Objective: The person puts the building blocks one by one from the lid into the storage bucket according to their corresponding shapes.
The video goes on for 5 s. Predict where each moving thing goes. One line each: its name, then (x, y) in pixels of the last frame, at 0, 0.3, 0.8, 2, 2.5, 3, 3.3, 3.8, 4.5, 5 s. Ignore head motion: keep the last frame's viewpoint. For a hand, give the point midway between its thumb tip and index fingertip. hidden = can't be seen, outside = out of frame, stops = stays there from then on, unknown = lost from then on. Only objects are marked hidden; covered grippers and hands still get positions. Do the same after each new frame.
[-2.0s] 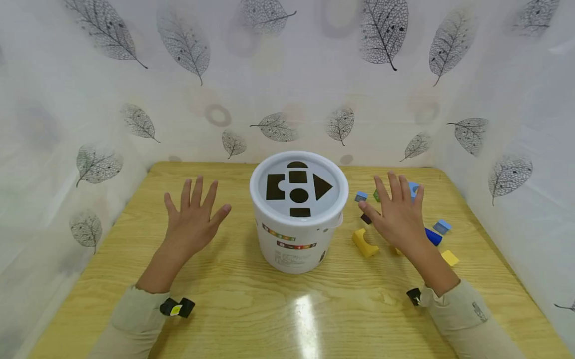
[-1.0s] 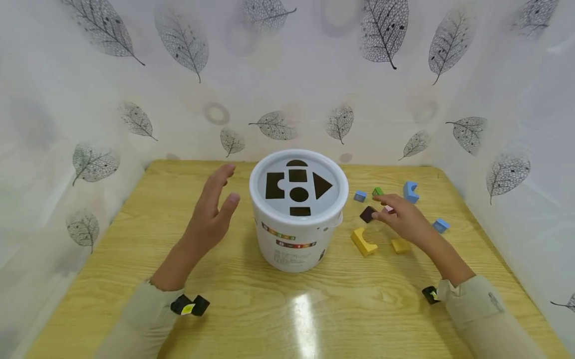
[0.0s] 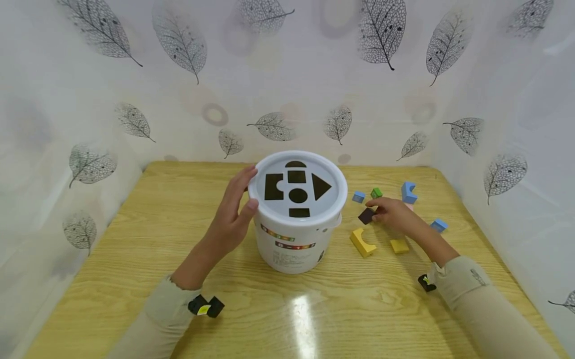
dark brown triangular block: (367, 215) (365, 216) (364, 218) (371, 217) (371, 219) (370, 219) (368, 218) (369, 210) (369, 199) (366, 182)
right hand: (369, 212) (369, 215) (367, 216) (366, 218) (365, 218) (365, 220) (364, 217) (367, 207) (364, 199) (362, 181)

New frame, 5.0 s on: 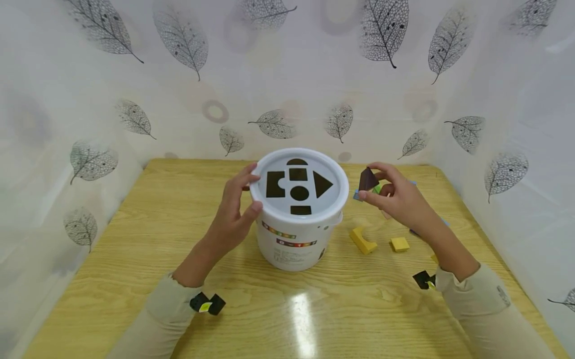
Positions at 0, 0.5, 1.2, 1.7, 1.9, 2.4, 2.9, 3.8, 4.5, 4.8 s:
dark brown triangular block: (367, 181) (359, 166) (330, 172) (323, 178) (322, 179) hidden hidden hidden hidden hidden
right hand: (364, 179) (356, 166) (326, 173) (319, 181) (317, 181) (323, 179) (356, 170) (363, 189) stops

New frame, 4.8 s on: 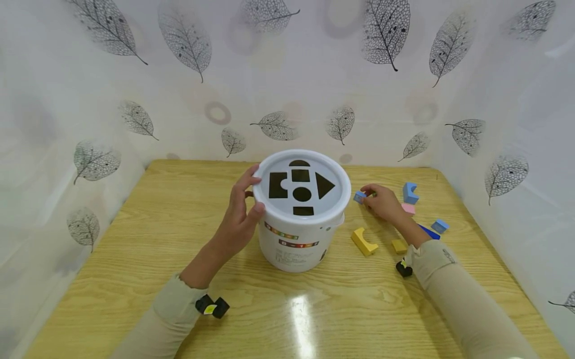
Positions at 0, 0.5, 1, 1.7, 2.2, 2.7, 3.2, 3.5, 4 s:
small light blue rectangular block: (360, 197) (360, 198) (360, 189) (362, 171) (354, 169) (340, 175) (319, 191) (314, 196) (307, 202)
right hand: (362, 195) (362, 195) (361, 186) (364, 167) (355, 165) (342, 171) (323, 187) (319, 195) (311, 200)

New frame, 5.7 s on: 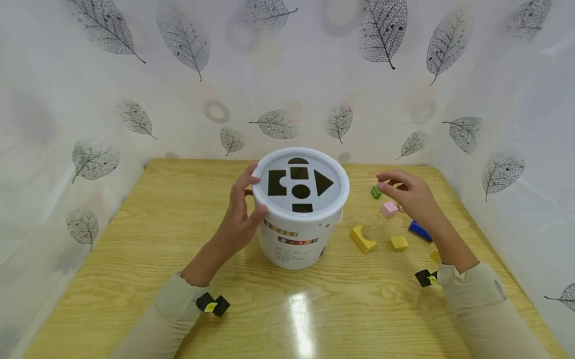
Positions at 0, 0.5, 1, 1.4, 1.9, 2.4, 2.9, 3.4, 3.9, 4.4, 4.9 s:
pink cube block: (389, 209) (389, 209) (389, 209) (389, 208) (385, 209) (381, 206) (375, 195) (370, 180) (355, 166) (337, 160) (321, 163)
right hand: (377, 182) (390, 193) (391, 200) (389, 206) (385, 208) (381, 203) (374, 193) (371, 180) (357, 165) (340, 159) (325, 161)

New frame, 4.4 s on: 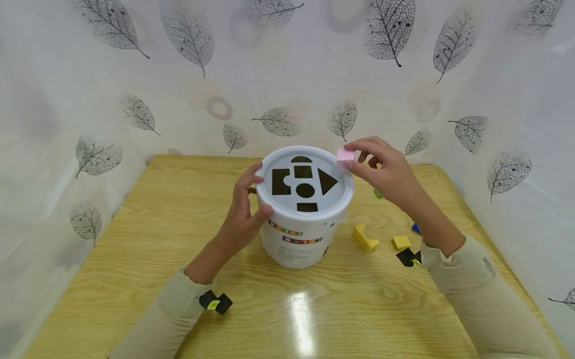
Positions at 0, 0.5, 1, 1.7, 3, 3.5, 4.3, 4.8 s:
pink cube block: (345, 159) (329, 161) (309, 166) (300, 167) hidden hidden hidden hidden
right hand: (345, 157) (329, 159) (310, 163) (302, 164) (344, 156) (376, 164) (381, 181) (381, 187)

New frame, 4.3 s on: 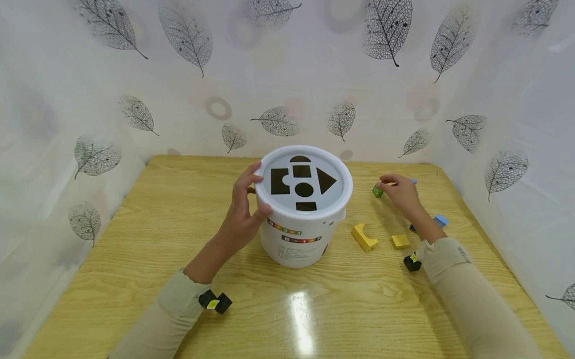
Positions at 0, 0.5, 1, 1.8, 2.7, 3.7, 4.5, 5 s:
small green block: (377, 190) (378, 190) (377, 189) (378, 183) (362, 161) (321, 180) (305, 201) (308, 201)
right hand: (379, 180) (379, 186) (378, 187) (381, 180) (366, 158) (326, 179) (310, 200) (313, 199)

